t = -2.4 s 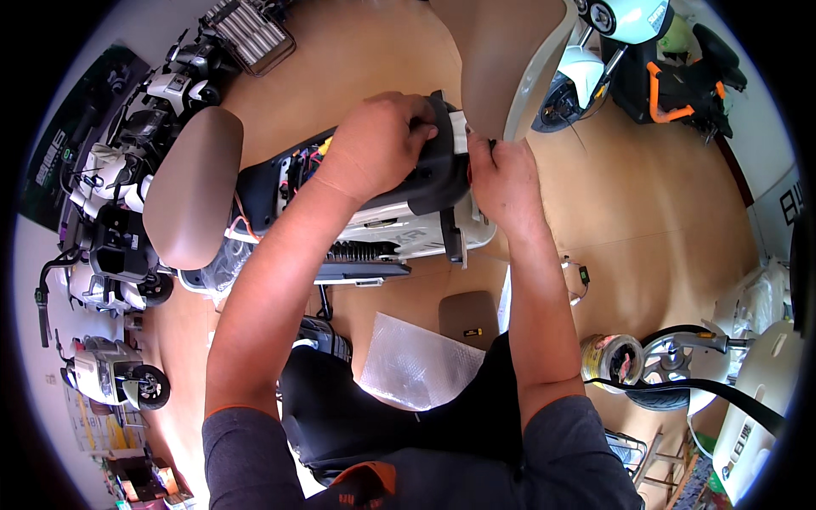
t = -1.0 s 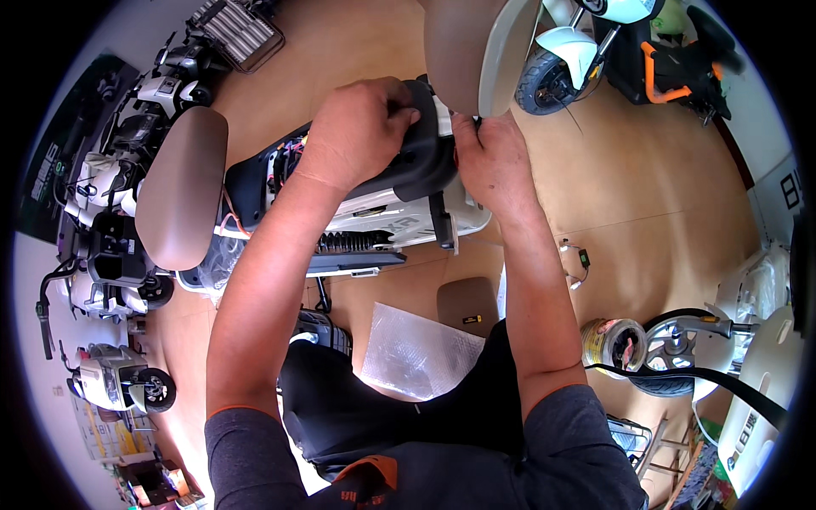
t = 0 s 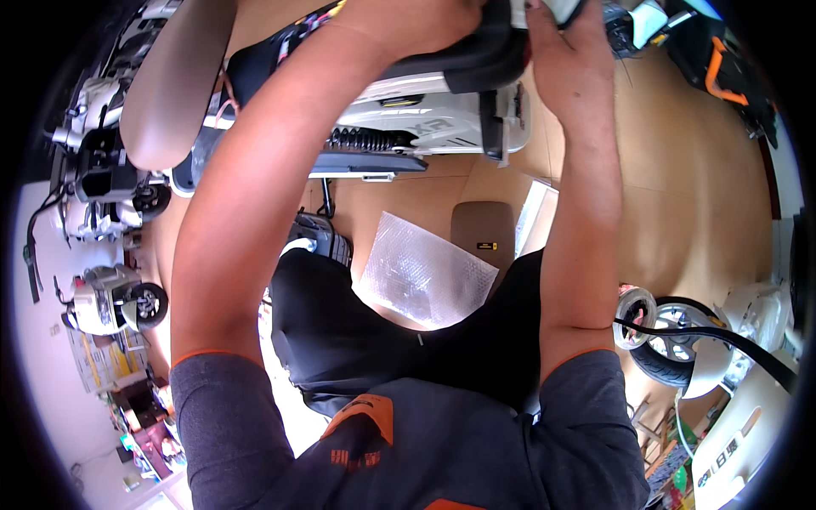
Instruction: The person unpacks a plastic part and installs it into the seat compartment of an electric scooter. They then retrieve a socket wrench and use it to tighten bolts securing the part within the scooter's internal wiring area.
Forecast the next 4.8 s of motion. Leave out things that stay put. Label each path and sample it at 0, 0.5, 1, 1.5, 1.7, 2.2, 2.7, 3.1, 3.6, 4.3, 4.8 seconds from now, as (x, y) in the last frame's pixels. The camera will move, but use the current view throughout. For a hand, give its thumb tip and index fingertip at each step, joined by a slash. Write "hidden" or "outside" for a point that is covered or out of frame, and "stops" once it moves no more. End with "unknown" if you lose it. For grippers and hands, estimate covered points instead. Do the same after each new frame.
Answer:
black wire basket: (318, 242) (318, 242) (318, 242) (318, 242) (318, 242) (255, 260) (252, 274) (264, 270) (273, 268) (269, 257) (274, 253)
left hand: outside (281, 239)/(277, 231) (302, 335)/(307, 337) (291, 310)/(301, 310) (267, 308)/(280, 300) (307, 302)/(316, 302) (307, 300)/(317, 300) (319, 299)/(326, 297) (325, 301)/(330, 300) (290, 296)/(300, 293) (194, 265)/(200, 244)
right hand: (529, 7)/outside (527, 38)/(622, 25) (382, 52)/(381, 15) (422, 47)/outside (435, 50)/outside (446, 39)/outside (407, 62)/outside (390, 65)/outside (396, 64)/outside (406, 75)/(452, 36) (462, 263)/(459, 232)

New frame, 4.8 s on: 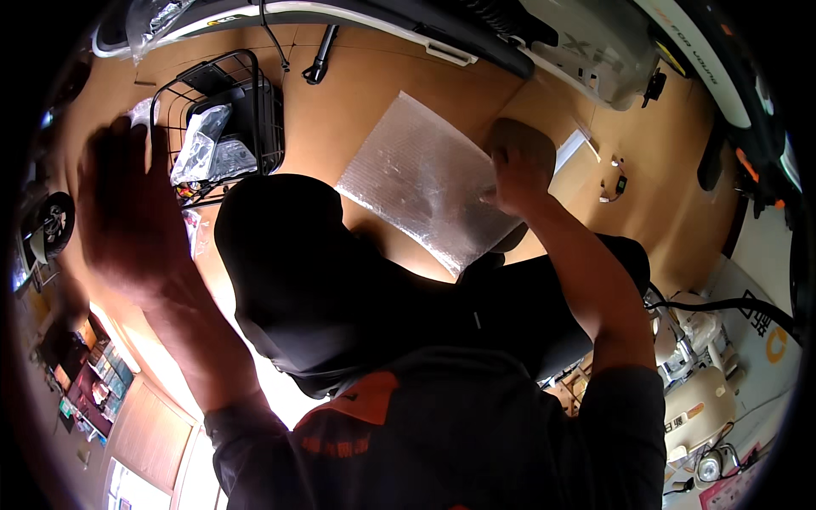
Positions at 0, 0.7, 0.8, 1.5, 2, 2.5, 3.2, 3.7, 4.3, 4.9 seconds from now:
bubble wrap bag: (427, 182) (454, 222) (453, 217) (438, 203) (442, 181) (416, 178) (390, 167) (398, 170) stops
brown seat pad with yellow label: (525, 156) (525, 156) (525, 156) (504, 181) (511, 170) (532, 158) stops
left hand: (97, 181)/(110, 134) (397, 222)/(402, 204) (389, 199)/(395, 193) (386, 160)/(389, 157) (399, 133)/(396, 128) (429, 167)/(421, 141) (439, 286)/(421, 255) (439, 345)/(437, 300) (334, 399)/(333, 380) (187, 342)/(198, 329)
right hand: (489, 184)/(494, 148) (468, 205)/(456, 194) (466, 199)/(459, 185) (503, 156)/(544, 138) (518, 150)/(555, 130) (452, 141)/(454, 122) (391, 187)/(374, 156) (383, 209)/(379, 159) (155, 104)/(149, 87) (203, 4)/outside

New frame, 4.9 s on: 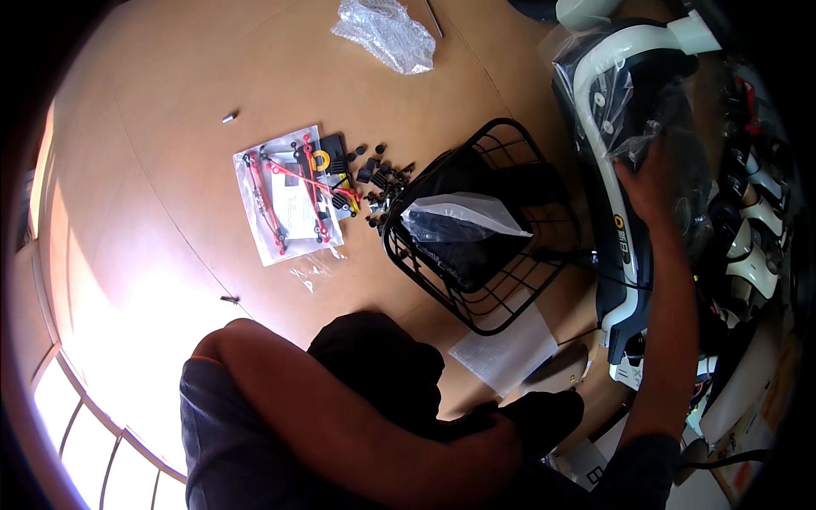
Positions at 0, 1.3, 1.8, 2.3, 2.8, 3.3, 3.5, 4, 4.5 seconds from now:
left hand: (487, 476)/(481, 462) (469, 469)/(459, 460) (477, 451)/(475, 433) (426, 457)/(418, 446) outside outside outside unknown
right hand: (616, 158)/(655, 127) (628, 195)/(679, 164) (495, 411)/(503, 391) (449, 473)/(442, 464) outside outside outside outside outside

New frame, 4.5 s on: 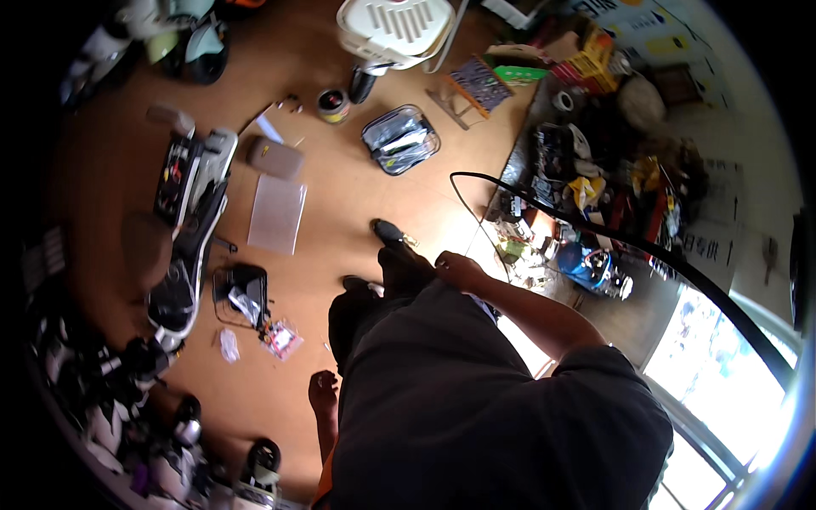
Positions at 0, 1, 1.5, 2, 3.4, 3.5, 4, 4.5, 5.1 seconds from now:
left hand: (326, 372)/(330, 373) (302, 327)/(301, 327) (367, 304)/(368, 300) (435, 223)/(441, 219) (541, 179)/(531, 182) (529, 150)/(521, 153) (469, 114)/(463, 118) (445, 129)/(435, 132) (444, 138)/(435, 142)
right hand: (436, 270)/(436, 264) (454, 340)/(455, 331) (503, 365)/(499, 348) (501, 335)/(502, 322) (550, 309)/(547, 300) (569, 277)/(570, 269) (628, 242)/(630, 252) (640, 254)/(640, 261) (655, 255)/(654, 259)

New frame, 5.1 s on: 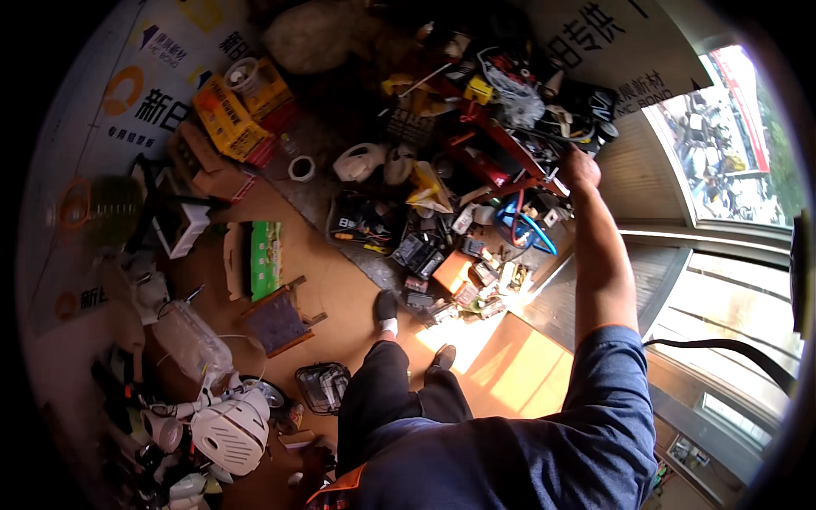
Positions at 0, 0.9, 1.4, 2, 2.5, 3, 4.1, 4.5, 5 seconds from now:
Y-shaped socket wrench: (561, 143) (531, 94) (509, 131) (505, 214) (517, 242) (478, 205) (544, 134) (475, 308) (404, 429)
wooden folding stool with woven seat: hidden hidden hidden hidden hidden hidden (288, 328) (354, 450) (411, 490)
left hand: (328, 446)/(330, 449) (347, 428)/(351, 429) (296, 234)/(292, 239) (314, 110)/(311, 109) (313, 106)/(310, 107) (329, 60)/(336, 59) (266, 360)/(273, 352) (348, 467)/(357, 467) (420, 502)/(413, 500)
right hand: (565, 157)/(571, 156) (546, 131)/(547, 140) (531, 138)/(546, 144) (576, 174)/(584, 172) (577, 182)/(587, 182) (551, 170)/(567, 164) (538, 164)/(535, 170) (496, 331)/(488, 343) (429, 433)/(426, 435)

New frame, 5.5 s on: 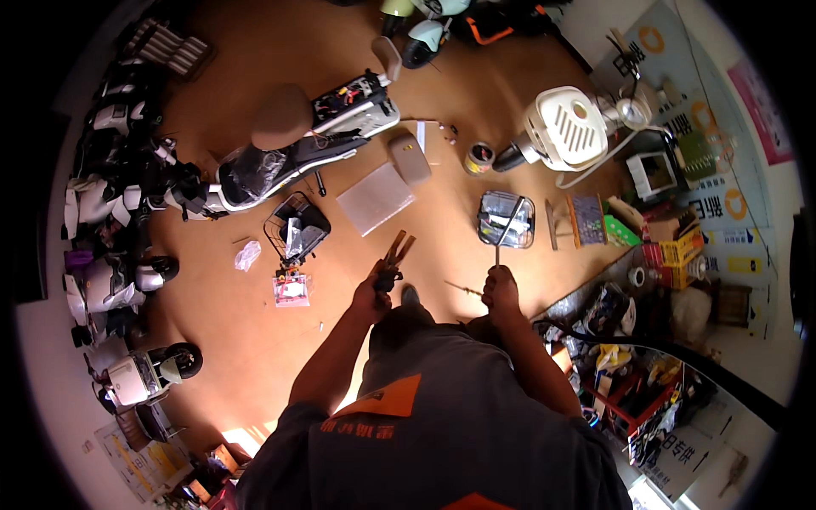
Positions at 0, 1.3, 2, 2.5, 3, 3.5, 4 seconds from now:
Y-shaped socket wrench: (497, 246) (407, 183) (417, 185) (397, 200) (397, 186) (380, 171) (365, 160)
wooden folding stool with woven seat: (391, 261) (375, 219) (392, 233) (395, 239) hidden hidden hidden
left hand: (377, 276)/(383, 262) (397, 213)/(393, 212) (371, 232)/(369, 229) (389, 243)/(390, 245) (373, 191)/(371, 195) (371, 177)/(369, 166) (365, 156)/(363, 153)
right hand: (492, 272)/(497, 276) (410, 196)/(412, 198) (415, 195)/(417, 196) (403, 200)/(410, 206) (405, 185)/(413, 185) (386, 172)/(397, 177) (373, 158)/(381, 168)

